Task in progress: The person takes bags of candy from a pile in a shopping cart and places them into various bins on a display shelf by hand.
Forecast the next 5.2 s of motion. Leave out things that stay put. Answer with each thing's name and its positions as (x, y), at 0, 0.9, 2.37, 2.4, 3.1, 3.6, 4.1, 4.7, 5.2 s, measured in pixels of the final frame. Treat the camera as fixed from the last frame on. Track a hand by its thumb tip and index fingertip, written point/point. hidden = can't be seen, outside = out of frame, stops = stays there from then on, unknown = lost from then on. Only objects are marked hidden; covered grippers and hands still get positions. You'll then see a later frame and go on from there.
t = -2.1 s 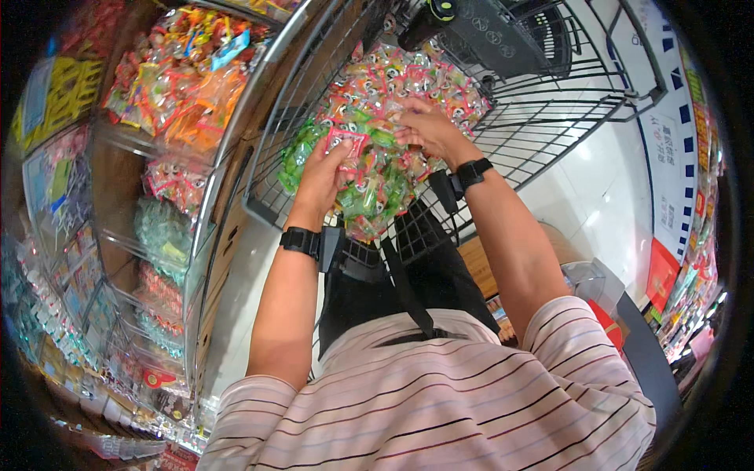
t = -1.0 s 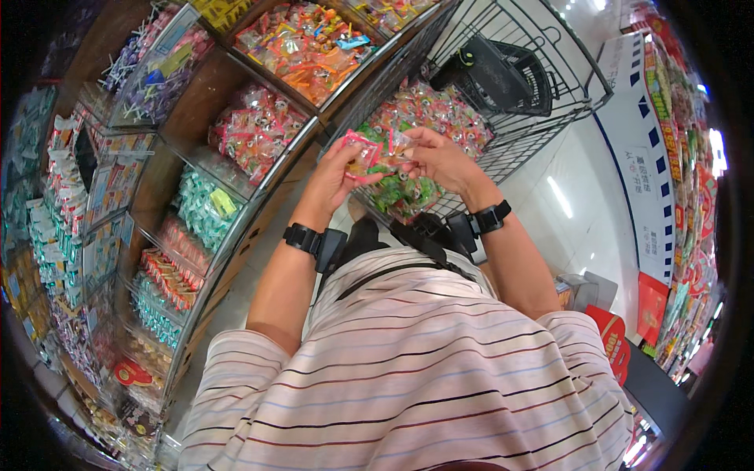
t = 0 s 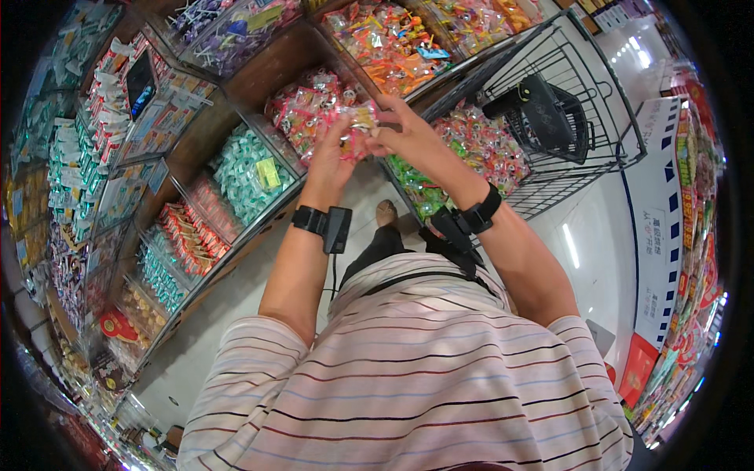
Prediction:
bunch of pink candy packets: hidden hidden hidden hidden (490, 166) (486, 158) (479, 162) (450, 145) (393, 143)
left hand: (344, 116)/(353, 112) (402, 130)/(402, 128) (473, 179)/(471, 183) (474, 180)/(471, 183) (475, 177)/(473, 182) (465, 153)/(462, 159) (479, 139)/(483, 144) (426, 125)/(443, 128) (367, 128)/(390, 128)
right hand: (375, 130)/(378, 99) (440, 151)/(436, 151) (503, 159)/(517, 163) (502, 159)/(516, 163) (486, 168)/(490, 159) (487, 150)/(486, 151) (493, 138)/(477, 142) (477, 140)/(465, 124) (418, 124)/(411, 119)

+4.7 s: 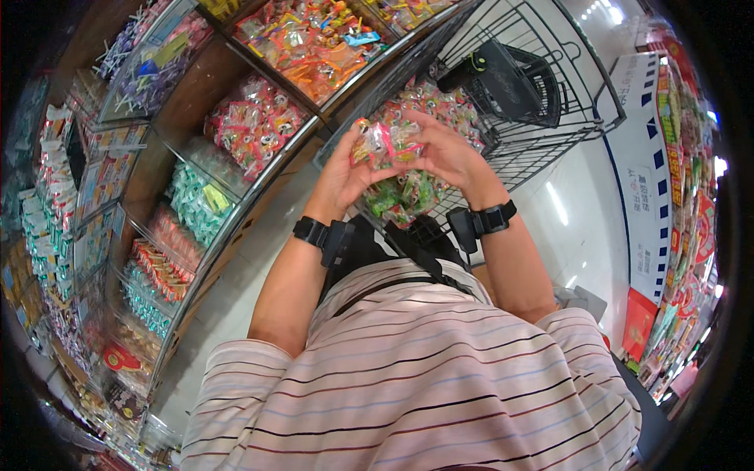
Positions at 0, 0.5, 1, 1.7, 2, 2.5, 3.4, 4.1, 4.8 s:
bunch of pink candy packets: (386, 142) (321, 153) (241, 110) hidden hidden hidden hidden hidden hidden
bunch of pink panda candy packets: hidden hidden hidden hidden hidden (428, 141) (422, 115) (419, 146) (421, 151)
left hand: (356, 126)/(377, 124) (292, 142)/(318, 135) (201, 119)/(229, 110) (394, 150)/(394, 155) (428, 144)/(427, 148) (425, 147)/(426, 152) (407, 112)/(409, 121) (416, 139)/(417, 142) (419, 145)/(421, 148)
right hand: (416, 132)/(403, 115) (342, 130)/(337, 123) (258, 99)/(258, 102) (427, 122)/(424, 125) (460, 114)/(463, 114) (426, 82)/(428, 74) (438, 112)/(427, 117) (448, 103)/(463, 93) (444, 109)/(459, 98)

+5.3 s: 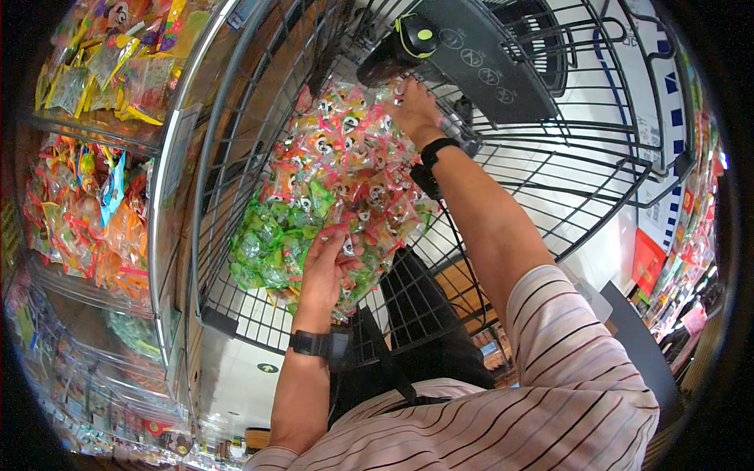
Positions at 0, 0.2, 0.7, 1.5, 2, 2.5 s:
bunch of pink panda candy packets: (344, 239) (346, 240) (343, 241) (304, 282) (285, 352) (237, 411)
left hand: (337, 232)/(344, 228) (340, 233)/(346, 227) (336, 233)/(343, 228) (285, 277)/(298, 269) (233, 343)/(257, 319) (215, 422)/(217, 380)
right hand: (386, 104)/(405, 86) (385, 101)/(404, 83) (375, 113)/(389, 90) (344, 176)/(351, 156) (309, 371)/(301, 338) (222, 422)/(216, 395)

